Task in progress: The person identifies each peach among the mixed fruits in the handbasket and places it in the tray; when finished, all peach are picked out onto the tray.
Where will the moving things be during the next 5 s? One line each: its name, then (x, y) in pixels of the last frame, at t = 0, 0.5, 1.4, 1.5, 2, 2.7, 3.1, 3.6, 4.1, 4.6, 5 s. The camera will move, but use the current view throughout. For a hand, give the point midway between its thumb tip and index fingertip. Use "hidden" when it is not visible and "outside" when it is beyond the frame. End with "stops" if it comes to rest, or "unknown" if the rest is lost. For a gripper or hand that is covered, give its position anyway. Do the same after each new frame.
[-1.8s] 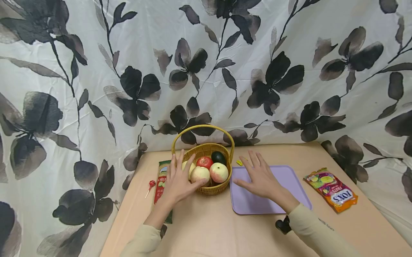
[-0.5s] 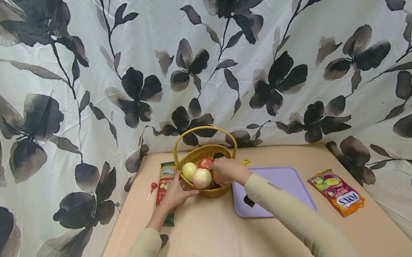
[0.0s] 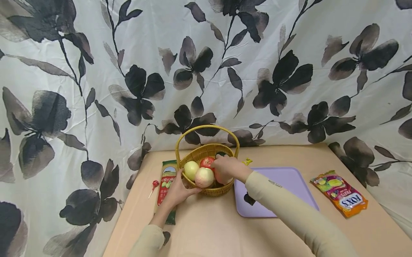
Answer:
pink and yellow peach: (221, 176) (223, 164) (251, 184) (251, 189) (247, 204) stops
right hand: (216, 176) (220, 165) (248, 186) (248, 191) (245, 206) (247, 207) (247, 208) (229, 187) (213, 178) (214, 180) (214, 174)

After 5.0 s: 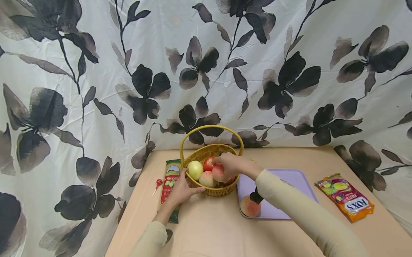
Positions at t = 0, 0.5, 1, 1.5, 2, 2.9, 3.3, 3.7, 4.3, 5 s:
red speckled peach: (220, 173) (248, 169) (271, 190) (272, 204) (272, 206) (270, 206) stops
right hand: (217, 174) (245, 171) (269, 193) (271, 207) (270, 210) (269, 209) (269, 209) (268, 210) (263, 202) (217, 163)

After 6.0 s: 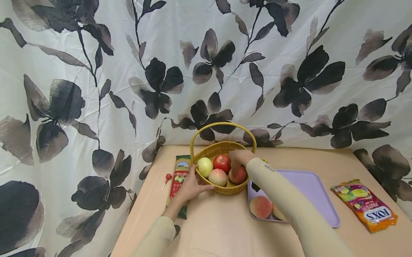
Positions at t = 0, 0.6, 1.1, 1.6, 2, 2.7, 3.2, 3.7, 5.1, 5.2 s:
orange-pink peach: (238, 175) (237, 175) (239, 166) (283, 181) (312, 207) (310, 214) (310, 214) (310, 215) hidden hidden
right hand: (233, 172) (234, 174) (238, 167) (279, 183) (310, 208) (307, 215) (306, 215) (305, 215) (221, 174) (220, 175)

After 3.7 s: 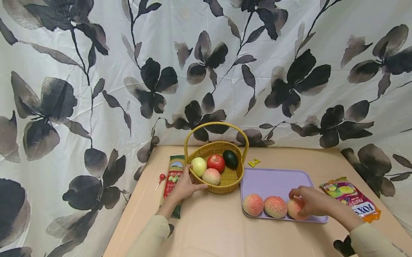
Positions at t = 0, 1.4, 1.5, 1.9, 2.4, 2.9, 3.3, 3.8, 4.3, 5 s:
pale cream peach: (211, 177) (211, 177) (211, 177) (210, 177) (210, 177) (211, 177) (217, 170) (267, 171) (313, 193) (320, 211)
right hand: (295, 211) (214, 173) (213, 173) (207, 176) (206, 177) (208, 177) (216, 170) (267, 173) (312, 193) (319, 210)

